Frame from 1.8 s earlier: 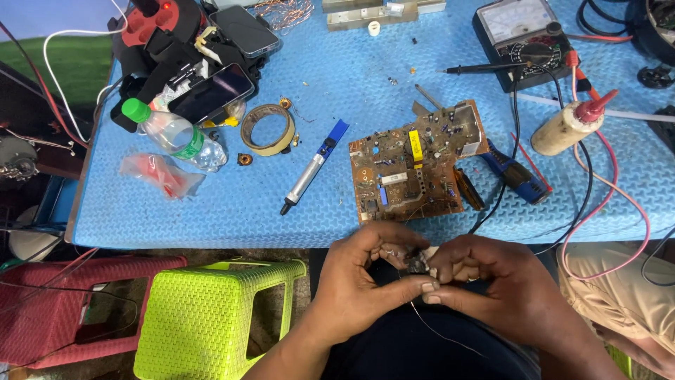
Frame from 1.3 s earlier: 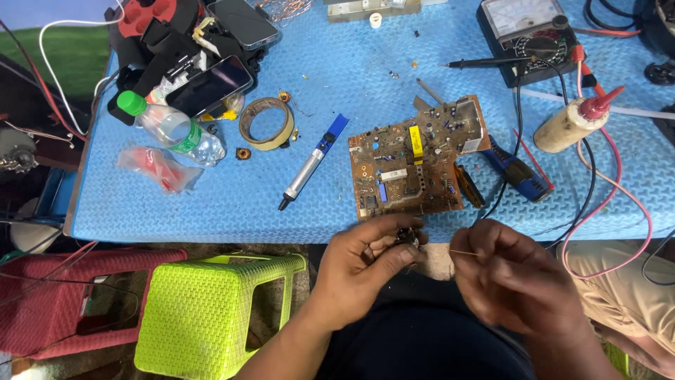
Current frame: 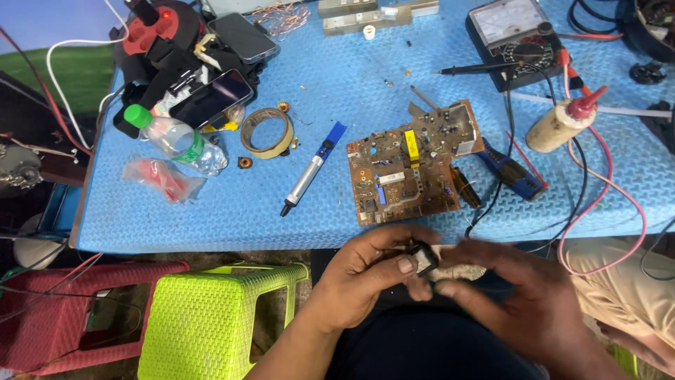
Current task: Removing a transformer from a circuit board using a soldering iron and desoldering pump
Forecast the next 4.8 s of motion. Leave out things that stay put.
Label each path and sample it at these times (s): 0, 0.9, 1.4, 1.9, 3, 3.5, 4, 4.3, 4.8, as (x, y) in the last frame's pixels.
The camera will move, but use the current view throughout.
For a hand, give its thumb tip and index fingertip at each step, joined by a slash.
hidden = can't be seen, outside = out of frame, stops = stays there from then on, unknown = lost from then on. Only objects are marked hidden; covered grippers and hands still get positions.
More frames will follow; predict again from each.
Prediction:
small black transformer with copper winding: (422, 259) (428, 251) (424, 248) (359, 210) (419, 247) (424, 251) (423, 263) (422, 246) (418, 247)
left hand: (413, 262)/(434, 237) (422, 264)/(437, 225) (426, 262)/(427, 230) (361, 219)/(359, 195) (412, 252)/(411, 239) (412, 257)/(416, 247) (411, 260)/(425, 256) (434, 284)/(423, 227) (416, 258)/(417, 231)
right hand: (449, 287)/(451, 260) (450, 269)/(456, 235) (445, 256)/(445, 250) (613, 378)/(612, 344) (430, 259)/(430, 252) (435, 272)/(445, 253) (441, 266)/(431, 249) (442, 250)/(442, 252) (431, 270)/(432, 252)

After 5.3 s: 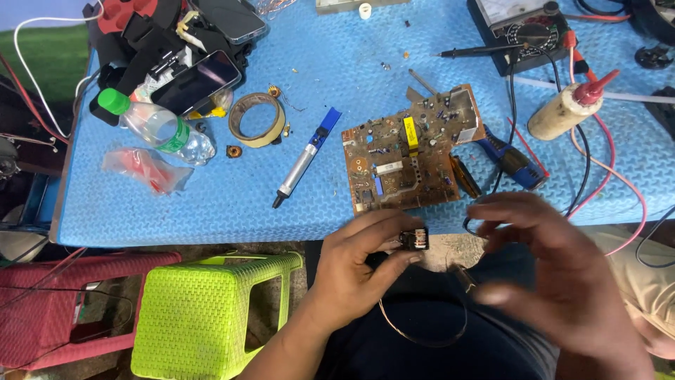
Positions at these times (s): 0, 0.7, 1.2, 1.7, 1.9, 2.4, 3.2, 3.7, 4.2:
small black transformer with copper winding: (415, 239) (412, 234) (427, 245) (408, 234) (412, 240) (426, 251) (409, 228) (445, 241) (448, 235)
left hand: (415, 252)/(418, 225) (413, 247)/(409, 223) (426, 255)/(433, 234) (410, 248)/(407, 222) (413, 252)/(417, 227) (424, 260)/(431, 235) (409, 239)/(416, 221) (435, 260)/(442, 228) (442, 248)/(446, 220)
right hand: (482, 296)/(478, 217) (497, 347)/(489, 347) (442, 297)/(445, 262) (597, 310)/(621, 289) (600, 318)/(610, 226) (460, 265)/(452, 250) (505, 285)/(475, 275) (452, 251)/(454, 230) (454, 248)/(462, 231)

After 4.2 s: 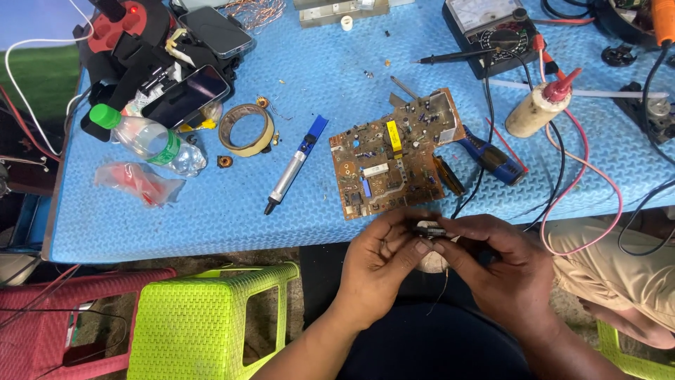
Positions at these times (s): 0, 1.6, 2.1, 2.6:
small black transformer with copper winding: (430, 232) (342, 184) (344, 189) (328, 190)
brown circuit board: (392, 156) (392, 156) (392, 158) (410, 83)
left hand: (425, 244)/(427, 217) (347, 188)/(343, 176) (347, 196)/(345, 182) (331, 196)/(326, 180)

